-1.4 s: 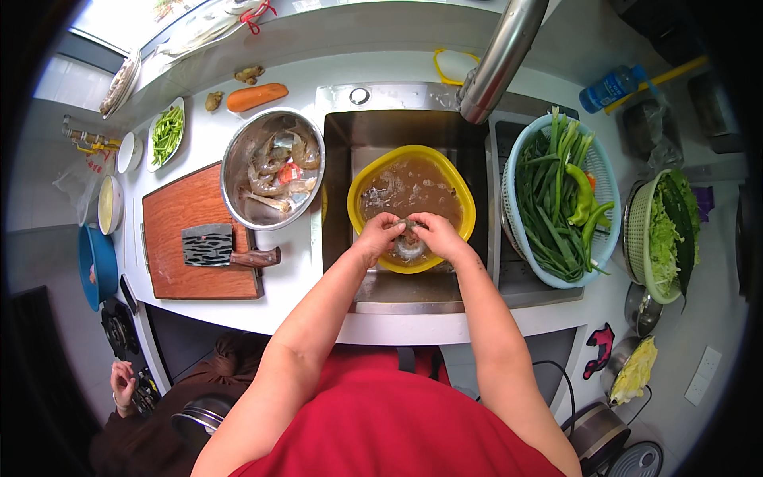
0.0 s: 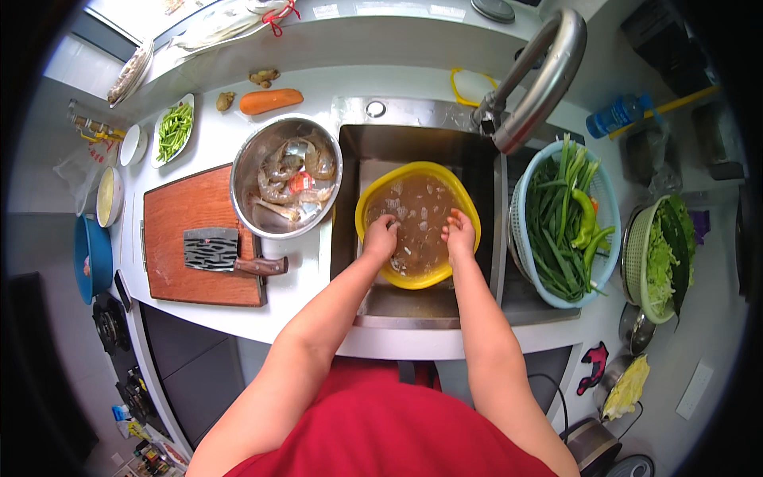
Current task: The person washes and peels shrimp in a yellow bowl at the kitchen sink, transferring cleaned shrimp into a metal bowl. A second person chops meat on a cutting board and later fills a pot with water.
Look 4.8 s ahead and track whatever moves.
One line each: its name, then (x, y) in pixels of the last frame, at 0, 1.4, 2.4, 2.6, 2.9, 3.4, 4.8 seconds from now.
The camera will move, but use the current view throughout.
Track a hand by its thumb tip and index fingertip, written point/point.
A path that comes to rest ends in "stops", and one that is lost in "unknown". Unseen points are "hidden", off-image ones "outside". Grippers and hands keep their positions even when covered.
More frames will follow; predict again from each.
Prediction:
grey raw shrimp: hidden hidden (414, 246) (411, 245) (406, 240) (405, 242) (287, 158)
left hand: (399, 231)/(399, 224) (345, 212)/(349, 196) (397, 239)/(398, 227) (406, 244)/(408, 231) (395, 245)/(399, 236) (401, 244)/(404, 235) (283, 173)/(284, 154)
right hand: (447, 223)/(447, 212) (431, 224)/(428, 202) (417, 233)/(412, 228) (417, 236)/(411, 230) (405, 245)/(405, 236) (413, 241)/(412, 236) (406, 245)/(420, 235)

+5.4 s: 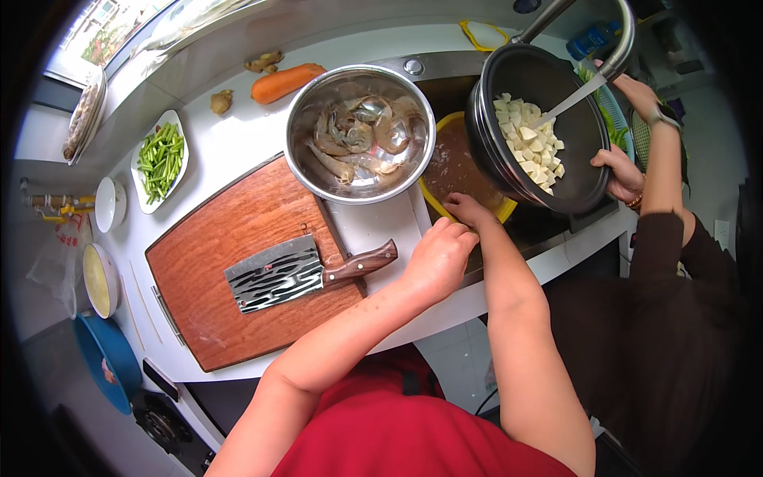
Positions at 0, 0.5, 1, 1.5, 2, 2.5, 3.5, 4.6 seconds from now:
left hand: (466, 249)/(473, 242) (463, 196)/(451, 184) (454, 187)/(443, 184) (455, 178)/(457, 183) (440, 178)/(455, 177) (443, 185)/(435, 187) (444, 184)/(449, 187) (469, 201)/(470, 195)
right hand: (444, 207)/(445, 200) (472, 186)/(465, 181) (483, 188)/(480, 173) (471, 198)/(469, 185) (429, 181)/(425, 153) (462, 189)/(485, 169) (473, 183)/(471, 171) (475, 194)/(470, 177)

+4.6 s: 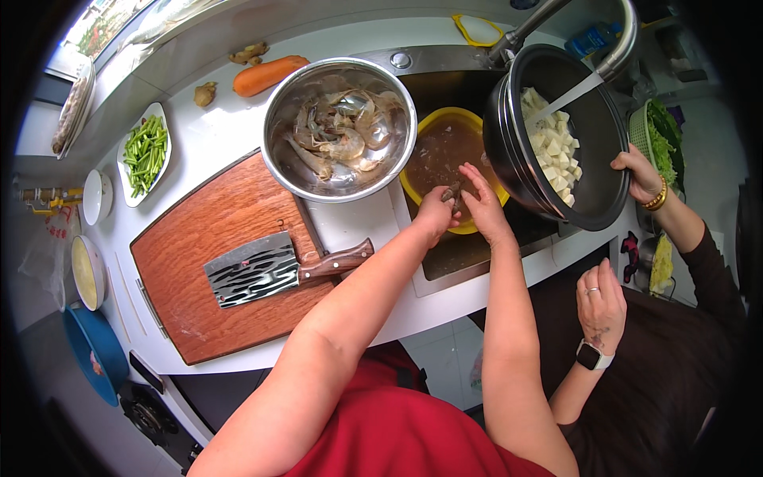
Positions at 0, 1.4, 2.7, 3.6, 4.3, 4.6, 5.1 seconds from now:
grey raw shrimp: (453, 197) (460, 194) (454, 197) (449, 199) (455, 173) (453, 180) hidden
left hand: (455, 198)/(457, 191) (447, 201)/(450, 194) (449, 206)/(448, 199) (451, 205)/(450, 192) (444, 208)/(433, 186) (444, 201)/(438, 186) (451, 182)/(460, 176)
right hand: (461, 191)/(457, 174) (479, 172)/(475, 175) (468, 184)/(469, 178) (452, 185)/(449, 184) (458, 181)/(460, 166) (458, 180)/(455, 174) (373, 141)/(389, 101)

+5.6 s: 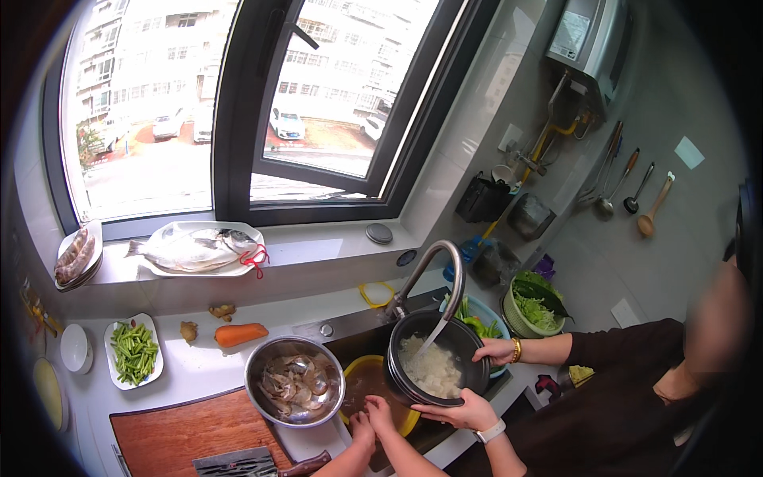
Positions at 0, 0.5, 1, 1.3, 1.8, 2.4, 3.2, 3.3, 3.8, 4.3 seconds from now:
grey raw shrimp: hidden hidden hidden hidden (361, 408) (377, 424) stops
left hand: (360, 411)/(357, 412) (361, 412)/(356, 412) (359, 414)/(356, 413) (367, 415)/(362, 413) (368, 412)/(365, 411) (378, 425)/(374, 419) (377, 417)/(376, 412) (378, 417)/(377, 413) (373, 415)/(371, 410) (370, 415)/(369, 411)
right hand: (365, 402)/(364, 396) (368, 413)/(369, 407) (365, 421)/(365, 417) (363, 412)/(365, 408) (380, 408)/(376, 405) (381, 423)/(376, 416) (388, 412)/(385, 408) (388, 409)/(385, 405) (382, 401)/(381, 396) (389, 407)/(389, 402)

